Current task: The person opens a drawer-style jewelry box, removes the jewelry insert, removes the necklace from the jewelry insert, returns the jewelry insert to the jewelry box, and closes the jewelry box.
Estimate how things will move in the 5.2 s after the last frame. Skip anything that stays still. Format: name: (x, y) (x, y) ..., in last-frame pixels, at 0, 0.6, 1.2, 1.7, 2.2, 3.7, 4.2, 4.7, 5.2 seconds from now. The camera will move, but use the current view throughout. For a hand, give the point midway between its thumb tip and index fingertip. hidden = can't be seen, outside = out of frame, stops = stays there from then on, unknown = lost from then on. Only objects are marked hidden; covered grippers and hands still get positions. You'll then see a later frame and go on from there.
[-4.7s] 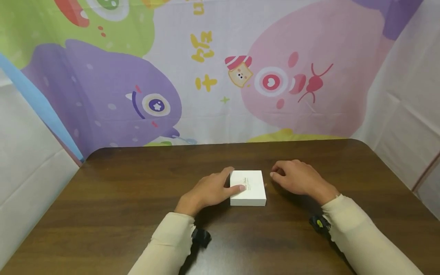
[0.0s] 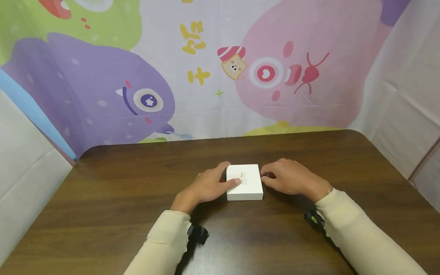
right hand: (258, 178) (258, 180) (258, 181) (258, 181) (262, 180) (265, 178) (267, 178) stops

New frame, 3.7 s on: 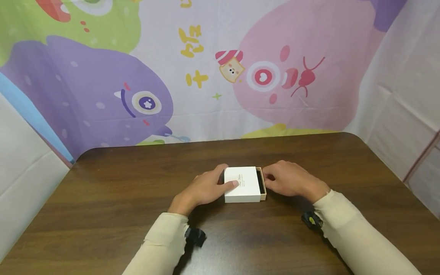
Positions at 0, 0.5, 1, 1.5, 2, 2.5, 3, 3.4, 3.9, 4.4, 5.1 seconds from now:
right hand: (262, 180) (264, 180) (265, 179) (266, 178) (268, 178) (270, 177) (271, 176) stops

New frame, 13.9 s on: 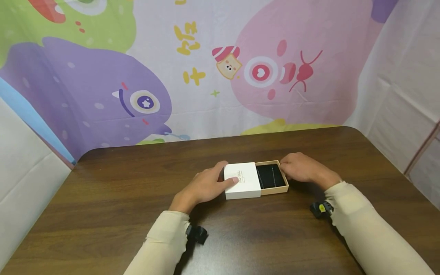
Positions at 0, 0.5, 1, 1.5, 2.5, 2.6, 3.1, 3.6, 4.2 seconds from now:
right hand: (279, 168) (281, 168) (280, 168) (282, 168) (281, 165) (280, 165) (277, 159) (277, 162) (276, 164)

